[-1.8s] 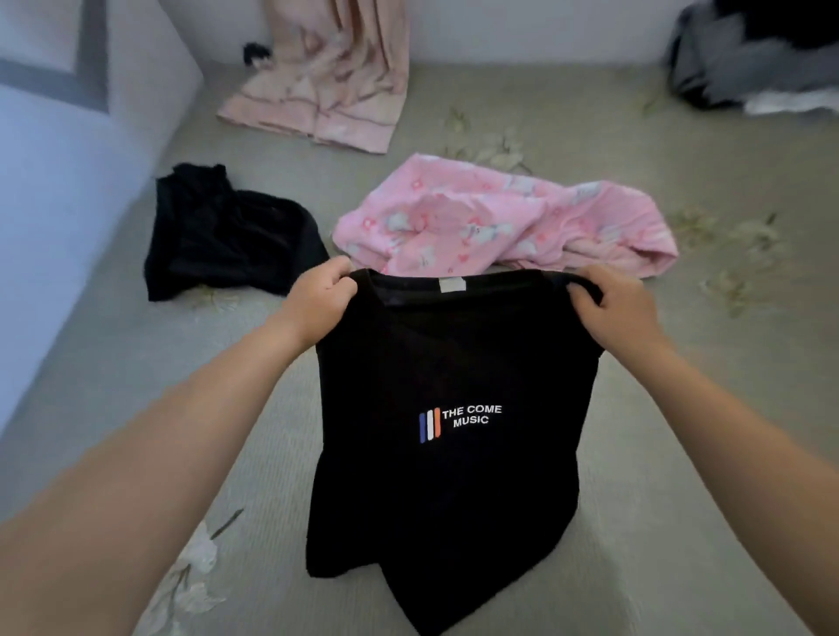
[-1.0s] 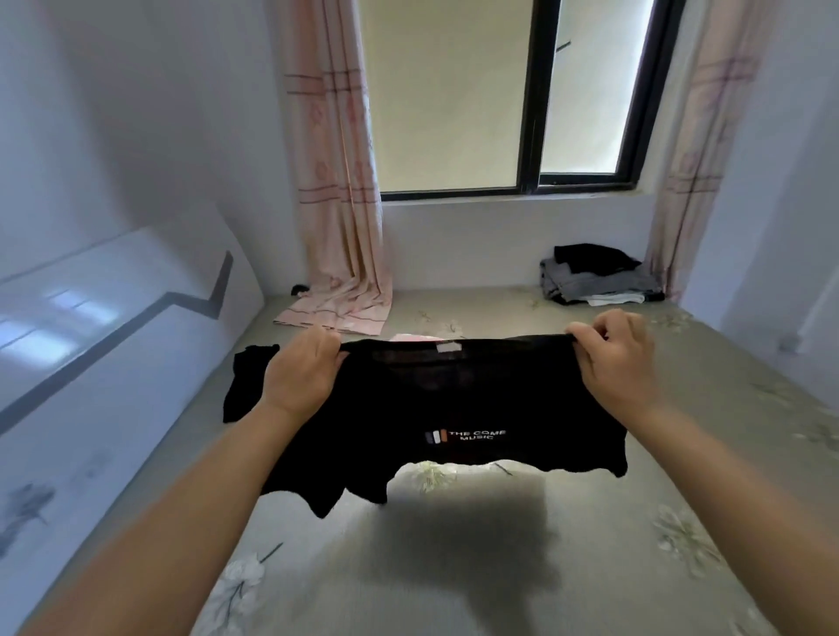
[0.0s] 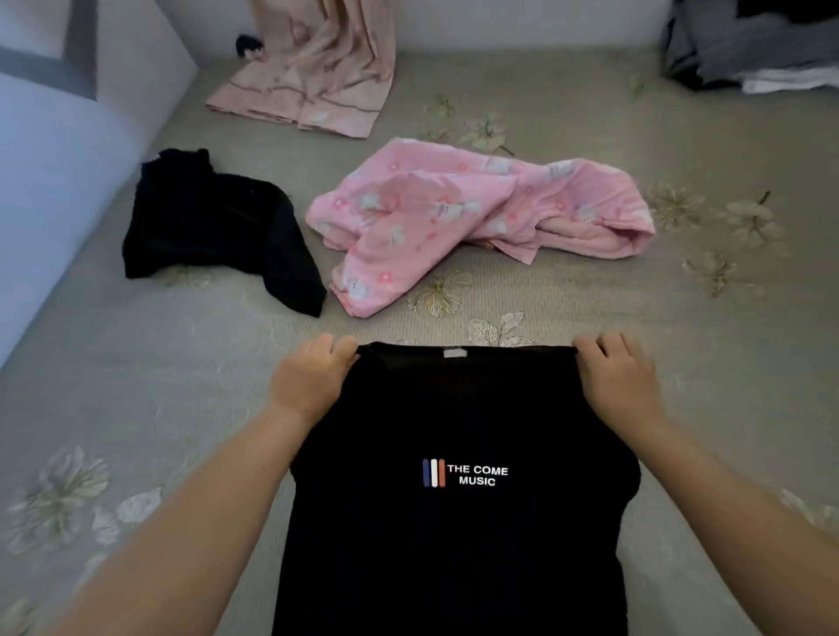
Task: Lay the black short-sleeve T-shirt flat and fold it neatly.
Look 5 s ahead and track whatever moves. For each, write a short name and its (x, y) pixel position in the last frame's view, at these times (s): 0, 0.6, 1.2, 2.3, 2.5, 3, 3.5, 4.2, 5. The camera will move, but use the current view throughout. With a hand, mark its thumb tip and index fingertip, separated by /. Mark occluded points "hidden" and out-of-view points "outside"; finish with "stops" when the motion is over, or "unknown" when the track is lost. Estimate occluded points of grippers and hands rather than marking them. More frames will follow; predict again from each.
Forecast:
black short-sleeve T-shirt with logo: (459, 505) (467, 415) (458, 434) (500, 411) (479, 416) (467, 441) (467, 423) (459, 412) (484, 427)
left hand: (356, 355)/(342, 351) (404, 289)/(386, 266) (447, 388)/(434, 364) (499, 330)/(492, 308) (478, 367)/(466, 352) (435, 403)/(426, 372) (320, 352)/(281, 346) (345, 324)/(346, 319) (396, 348)/(395, 334)
right hand: (587, 353)/(589, 359) (525, 299)/(539, 271) (627, 367)/(652, 378) (626, 355)/(636, 341) (544, 418)/(546, 389) (547, 395)/(565, 369) (410, 362)/(422, 337) (424, 352)/(423, 338) (465, 374)/(469, 357)

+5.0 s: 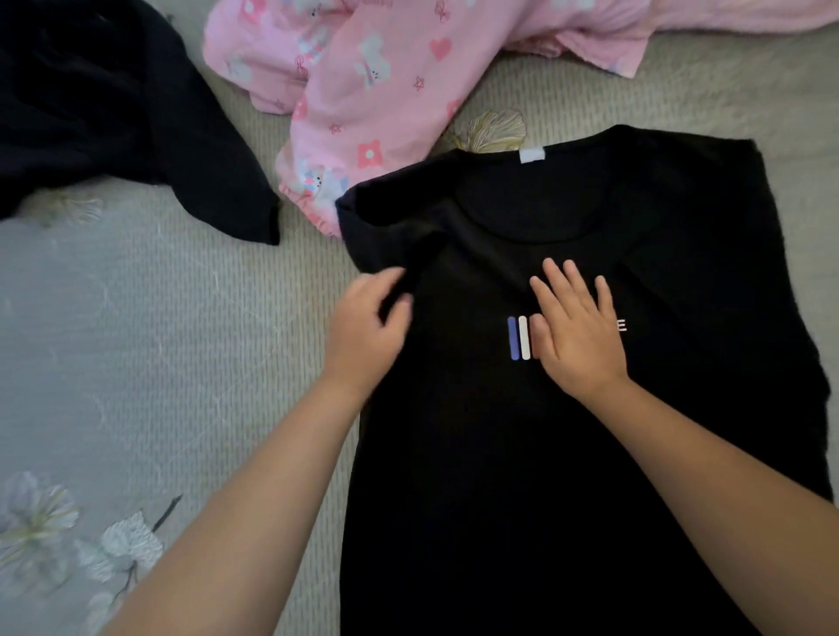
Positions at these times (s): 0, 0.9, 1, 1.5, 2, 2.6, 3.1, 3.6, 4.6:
black short-sleeve T-shirt with logo: (577, 407) (521, 426) (507, 427) (478, 415) (498, 415) (536, 448) (542, 492) (554, 575) (579, 578)
left hand: (413, 293)/(406, 265) (384, 387)/(380, 368) (371, 379)/(371, 375) (334, 375)/(328, 346) (339, 373)/(355, 357) (384, 427)/(372, 390) outside/(533, 628) outside outside
right hand: (532, 314)/(532, 276) (365, 205)/(394, 222) (354, 206)/(374, 208) (339, 201)/(362, 185) (450, 278)/(436, 280) (509, 349)/(495, 309) outside/(805, 628) outside outside

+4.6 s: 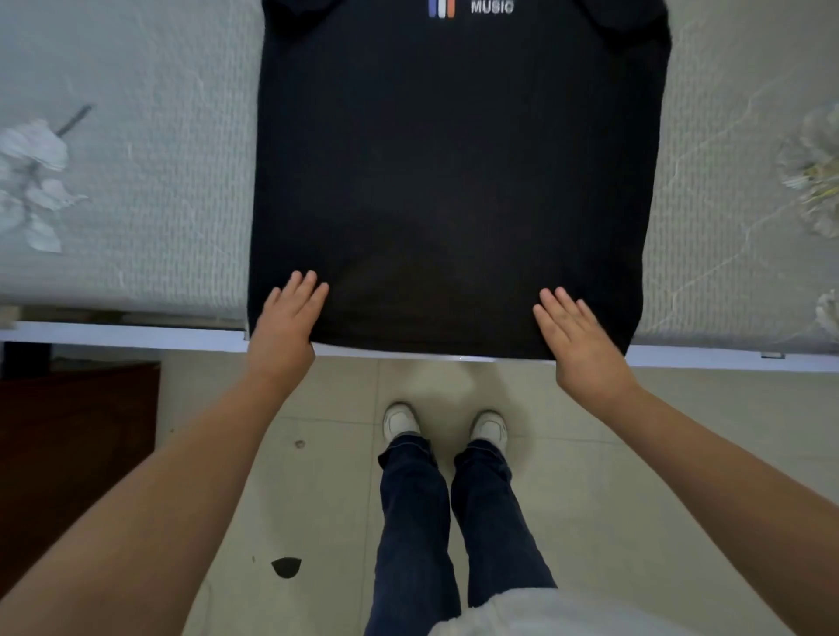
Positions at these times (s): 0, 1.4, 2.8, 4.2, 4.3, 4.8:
black short-sleeve T-shirt with logo: (456, 151) outside (514, 23) (539, 35) (521, 57) (504, 67)
left hand: (291, 329)/(315, 274) outside outside outside outside (369, 65)/(420, 39)
right hand: (575, 344)/(543, 298) outside (665, 88)/(644, 120) (473, 161)/(474, 136) (444, 186)/(447, 162) (416, 148)/(460, 140)

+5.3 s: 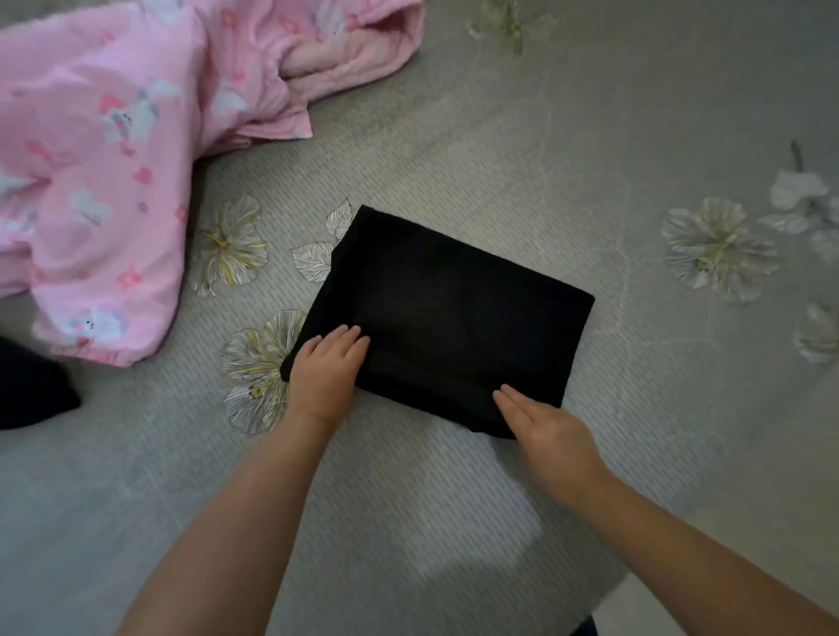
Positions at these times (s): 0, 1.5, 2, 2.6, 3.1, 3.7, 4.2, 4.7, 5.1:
black short-sleeve T-shirt with logo: (446, 321) hidden outside outside outside outside outside outside outside

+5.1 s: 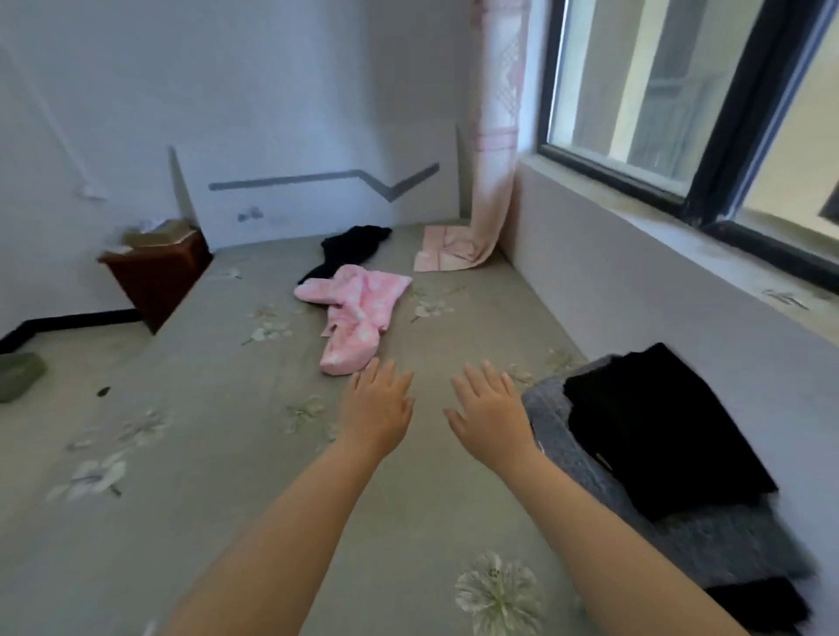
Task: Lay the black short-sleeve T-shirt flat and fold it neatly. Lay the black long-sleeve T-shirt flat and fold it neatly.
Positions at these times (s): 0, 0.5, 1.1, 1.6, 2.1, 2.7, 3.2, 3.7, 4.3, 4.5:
left hand: (411, 391)/(411, 358) outside outside outside outside outside (95, 255)/(105, 247) (196, 237)/(205, 234) (278, 266)/(288, 265) (277, 265)/(285, 269)
right hand: (443, 404)/(450, 366) (7, 456)/(40, 399) outside outside outside (8, 314)/(34, 304) (118, 257)/(135, 252) (212, 246)/(227, 246) (288, 270)/(299, 272) (305, 275)/(315, 275)

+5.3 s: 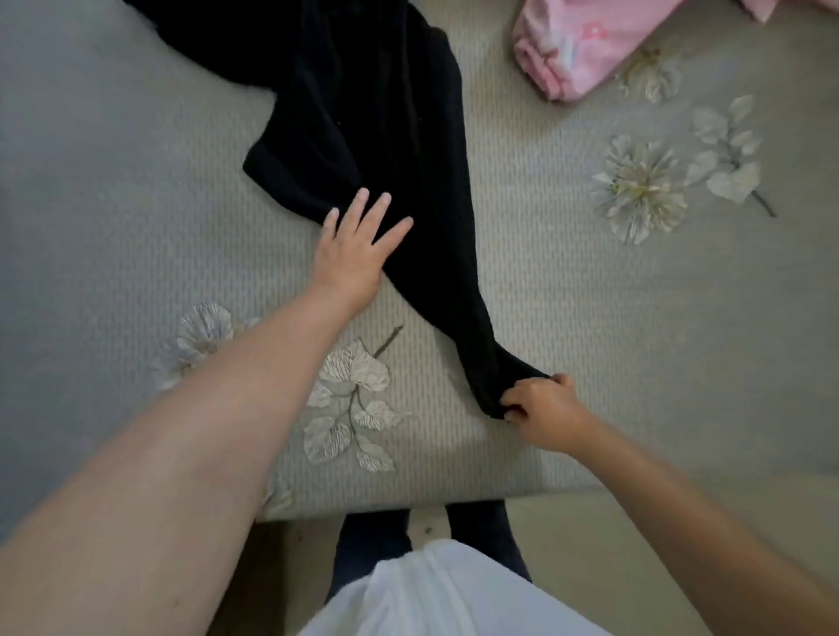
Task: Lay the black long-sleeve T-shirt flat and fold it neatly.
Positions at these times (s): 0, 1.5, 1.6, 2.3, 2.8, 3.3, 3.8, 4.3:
black long-sleeve T-shirt: (380, 164) (520, 310) (522, 304) (531, 318) (529, 309) (560, 294) outside hidden
left hand: (373, 254)/(406, 211) (416, 381)/(384, 370) (436, 371)/(434, 362) (431, 240)/(422, 196) (497, 124)/(511, 106) (529, 89)/(521, 104) unknown
right hand: (505, 408)/(495, 412) (517, 413)/(516, 357) (483, 445)/(478, 374) (705, 298)/(695, 297) (602, 278)/(633, 292) (692, 250)/(684, 260) unknown

